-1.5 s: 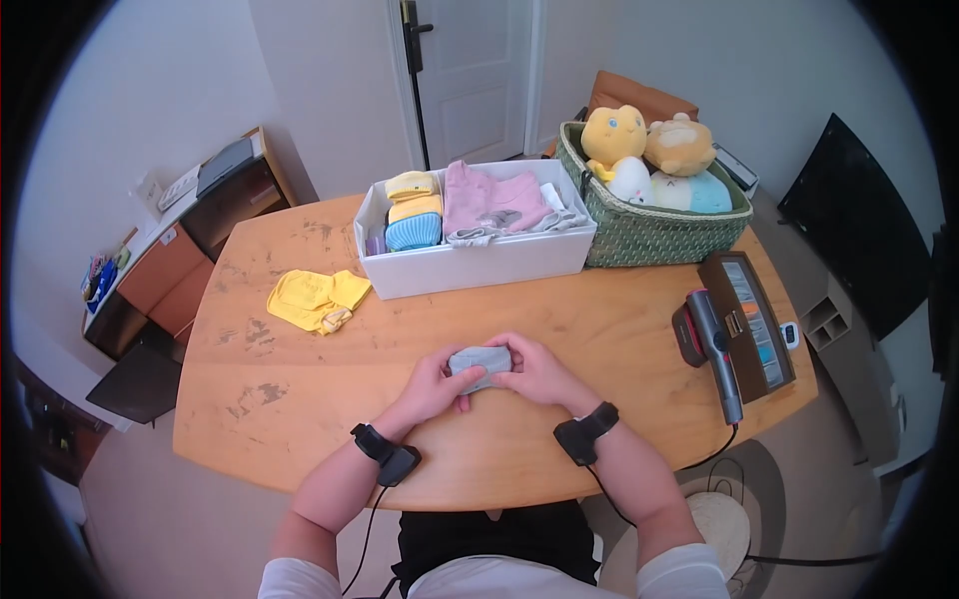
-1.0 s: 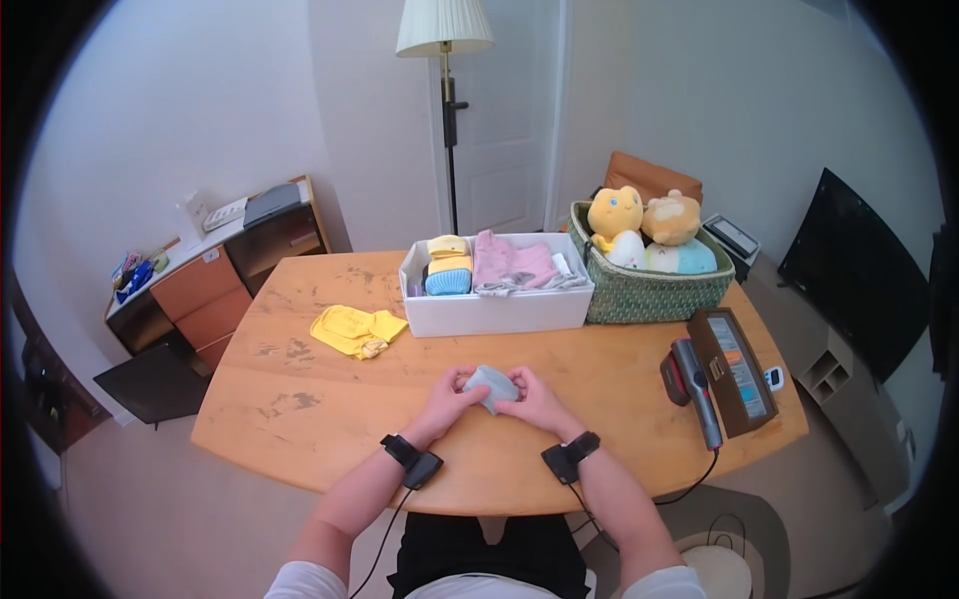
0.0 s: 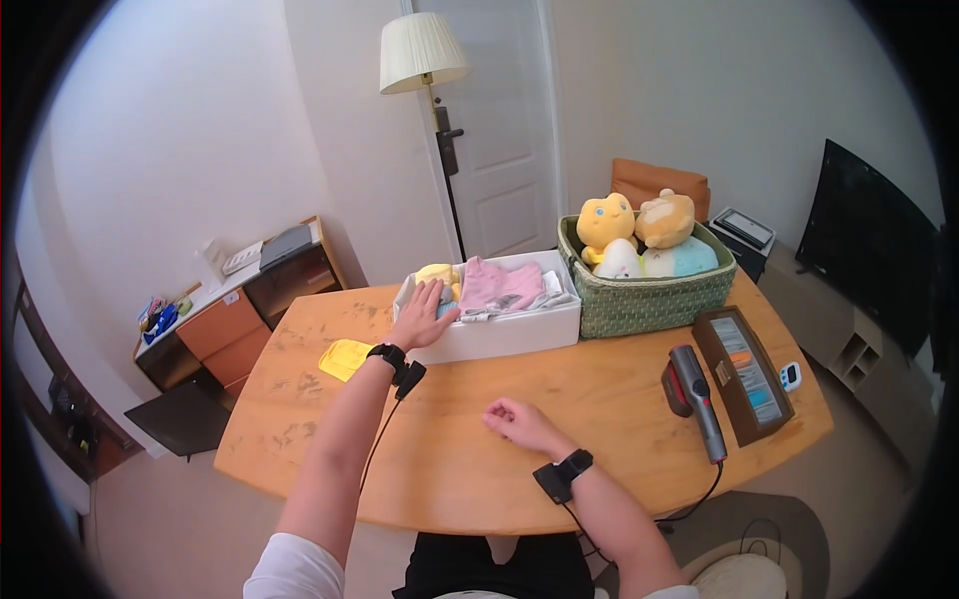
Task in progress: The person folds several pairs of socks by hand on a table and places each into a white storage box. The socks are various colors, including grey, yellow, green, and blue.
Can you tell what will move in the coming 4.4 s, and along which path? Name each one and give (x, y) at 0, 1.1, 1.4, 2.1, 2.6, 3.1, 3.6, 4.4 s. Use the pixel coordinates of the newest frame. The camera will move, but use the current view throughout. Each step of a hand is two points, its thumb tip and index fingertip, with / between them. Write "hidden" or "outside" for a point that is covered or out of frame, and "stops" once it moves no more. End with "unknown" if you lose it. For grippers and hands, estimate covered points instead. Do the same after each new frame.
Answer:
pair of yellow socks: (348, 358) (404, 394) (468, 426) (443, 403) (448, 390) (473, 381) (493, 422) (484, 446)
left hand: (457, 312)/(438, 281) (430, 433)/(427, 408) (484, 445)/(490, 428) (438, 383)/(435, 382) (432, 379)/(430, 374) (437, 390)/(432, 376) (475, 472)/(477, 472) (482, 469)/(498, 461)
right hand: (485, 418)/(487, 416) (487, 417)/(491, 416) (499, 408)/(502, 402) (493, 436)/(490, 410) (497, 431)/(484, 422) (551, 387)/(548, 383) (539, 390)/(544, 382) (519, 409)/(519, 403)

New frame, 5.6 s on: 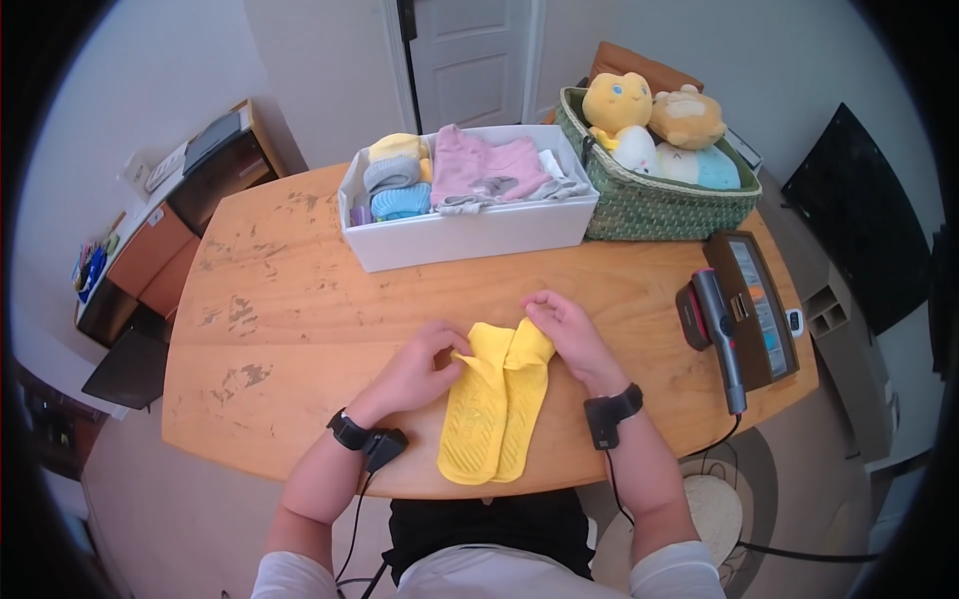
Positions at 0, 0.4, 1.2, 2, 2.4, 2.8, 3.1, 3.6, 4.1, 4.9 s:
pair of yellow socks: (494, 401) (488, 376) (503, 379) (492, 378) (506, 389) (496, 399) (497, 402) (493, 396) (487, 389) (471, 379)
left hand: (456, 365)/(464, 352) (448, 340)/(448, 328) (489, 358)/(494, 343) (473, 357)/(486, 334) (506, 397)/(514, 390) (475, 358)/(477, 335) (476, 366)/(485, 345) (444, 330)/(453, 321) (465, 336)/(477, 330) (442, 324)/(433, 307)
right hand: (528, 308)/(521, 303) (526, 311)/(527, 288) (522, 318)/(522, 299) (528, 317)/(534, 298) (518, 333)/(525, 317) (508, 353)/(510, 347) (505, 351)/(502, 330) (502, 344)/(499, 314) (507, 334)/(503, 306) (495, 365)/(500, 351)

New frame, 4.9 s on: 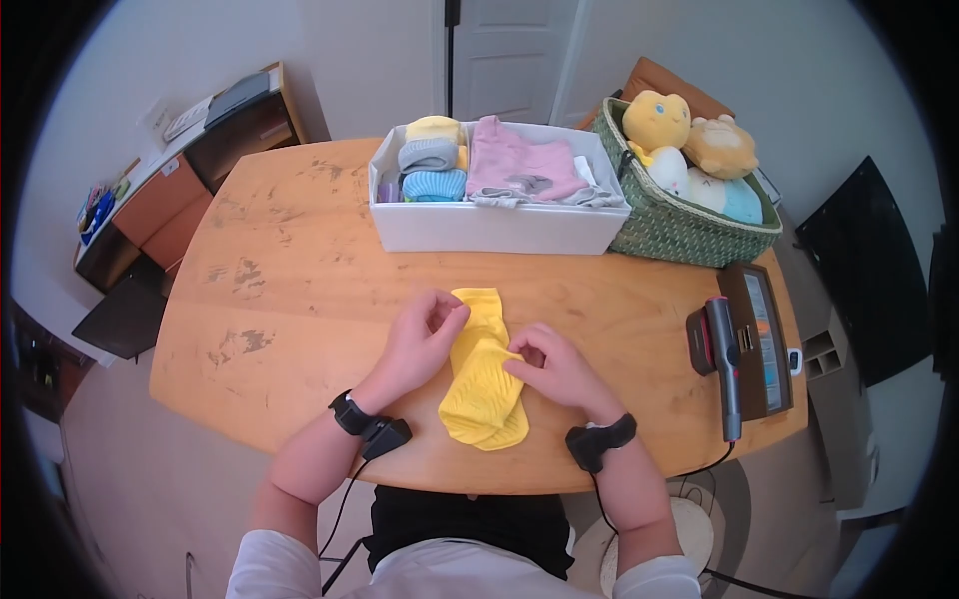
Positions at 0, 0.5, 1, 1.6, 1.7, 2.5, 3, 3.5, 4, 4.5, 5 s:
pair of yellow socks: (482, 374) (508, 365) (503, 375) (500, 364) (501, 364) (502, 359) (488, 357) stops
left hand: (462, 315)/(454, 296) (507, 385)/(511, 352) (485, 356)/(475, 370) (485, 339)/(493, 328) (485, 337)/(492, 327) (489, 336)/(497, 320) (470, 315)/(478, 313) (477, 339)/(472, 336) (477, 342)/(464, 337) (469, 333)/(456, 294) (469, 320)/(473, 307)
right hand: (509, 364)/(514, 350) (557, 307)/(564, 293) (521, 341)/(523, 312) (518, 339)/(519, 317) (519, 340)/(518, 323) (523, 333)/(526, 319) (517, 392)/(512, 375) (516, 410)/(516, 400) stops

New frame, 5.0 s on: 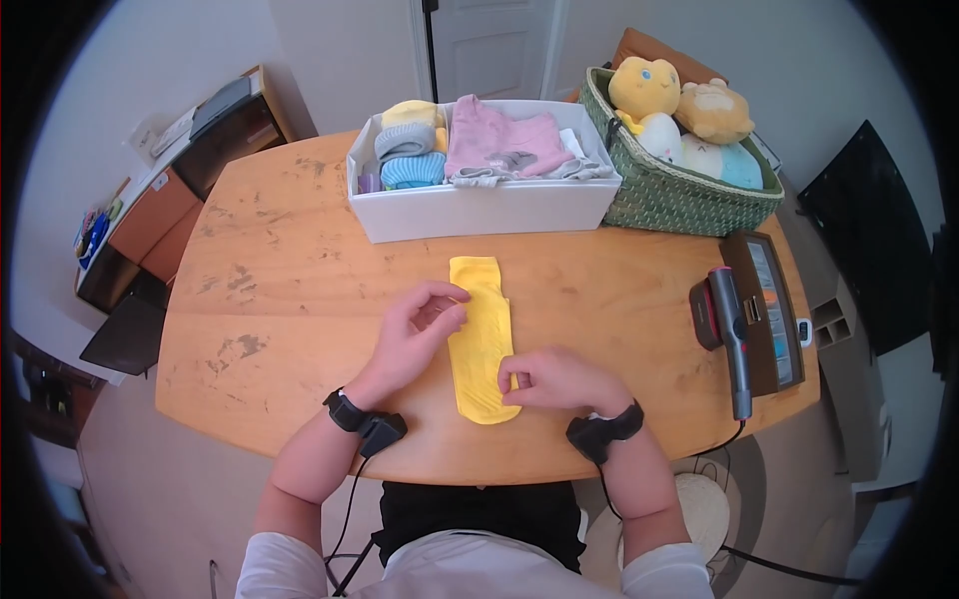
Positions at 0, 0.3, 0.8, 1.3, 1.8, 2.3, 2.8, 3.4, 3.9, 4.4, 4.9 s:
pair of yellow socks: (481, 341) (477, 335) (459, 311) (457, 304) (459, 304) (459, 303) (461, 303) (462, 303) (459, 301) (472, 305) (472, 303)
left hand: (455, 307)/(460, 293) (468, 296)/(483, 306) (452, 281)/(465, 287) (465, 335)/(466, 335) (471, 385)/(468, 374) (473, 375)/(464, 370) (467, 368)/(461, 368) (465, 380)/(460, 374) (459, 366)/(459, 365) (466, 364)/(462, 363) (468, 370)/(464, 360)
right hand: (508, 400)/(511, 391) (508, 393)/(507, 384) (493, 382)/(493, 376) (493, 375)/(494, 370) (494, 371)/(496, 365) (490, 373)/(494, 366) (487, 368)/(493, 362) (490, 363)/(497, 361) (485, 369)/(489, 361) (491, 363)/(495, 357) (494, 367)/(497, 357)

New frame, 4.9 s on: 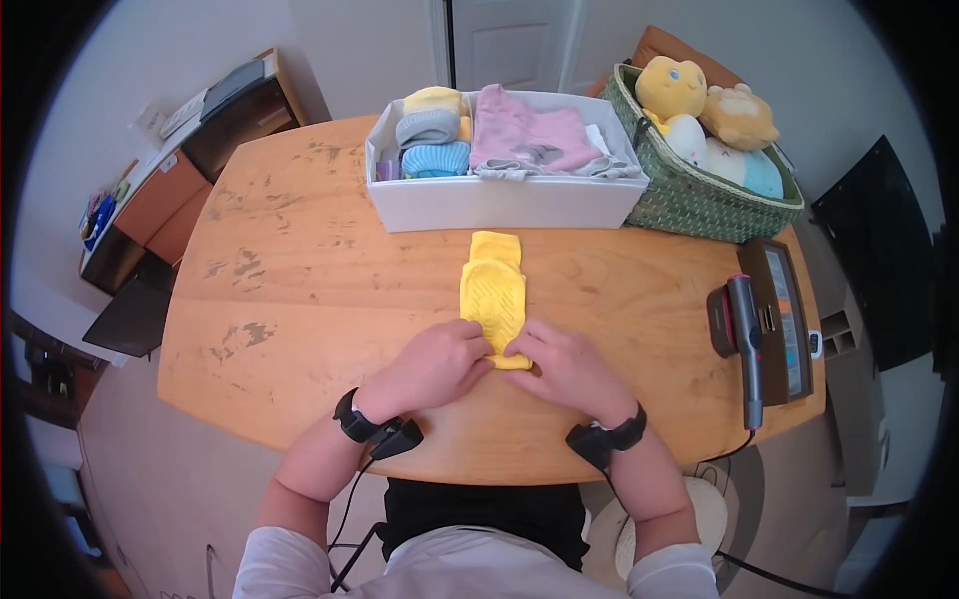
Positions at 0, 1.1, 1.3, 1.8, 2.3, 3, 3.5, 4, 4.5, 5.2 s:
pair of yellow socks: (493, 299) (496, 305) (500, 308) (502, 311) (504, 330) (498, 320) (501, 318) (510, 328) (507, 335) (505, 346)
left hand: (486, 368)/(482, 358) (491, 364)/(492, 347) (491, 364)/(489, 350) (494, 367)/(496, 348) (494, 388)/(497, 371) (496, 379)/(491, 369) (498, 379)/(490, 359) (498, 374)/(496, 359) (495, 368)/(496, 346) (494, 362)/(497, 338)
right hand: (513, 367)/(516, 356) (519, 361)/(525, 348) (519, 359)/(525, 346) (518, 362)/(523, 347) (522, 334)/(510, 318) (505, 379)/(514, 363) (515, 371)/(519, 354) (522, 375)/(526, 355) (522, 369)/(525, 348) (518, 367)/(519, 338)

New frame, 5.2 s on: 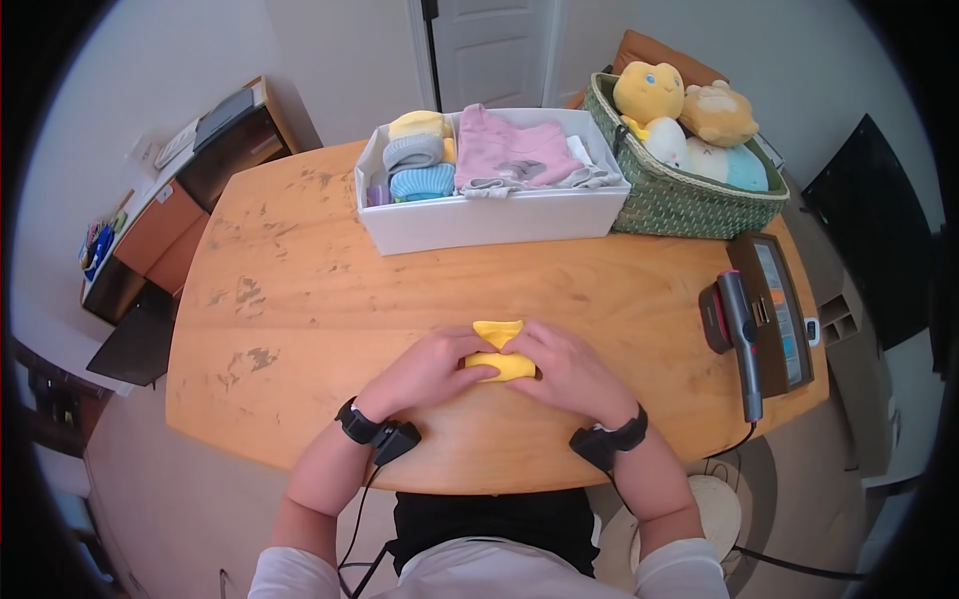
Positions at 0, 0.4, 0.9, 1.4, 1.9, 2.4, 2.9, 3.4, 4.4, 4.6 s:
pair of yellow socks: (499, 358) (499, 358) (495, 367) (497, 374) (495, 362) (500, 342) (501, 342) (495, 339) (496, 326) (498, 330)
left hand: (490, 374)/(492, 350) (490, 371)/(490, 351) (477, 346)/(475, 345) (486, 342)/(490, 345) (474, 325)/(475, 330) (480, 328)/(484, 319) (492, 343)/(492, 315) (502, 355)/(496, 320) (494, 348)/(486, 301) (491, 347)/(488, 302)
right hand: (513, 377)/(513, 350) (511, 377)/(511, 349) (508, 383)/(506, 357) (507, 397)/(506, 364) (504, 387)/(505, 353) (513, 354)/(514, 329) (521, 350)/(516, 327) (525, 354)/(517, 330) (517, 346)/(527, 313) (514, 354)/(532, 323)

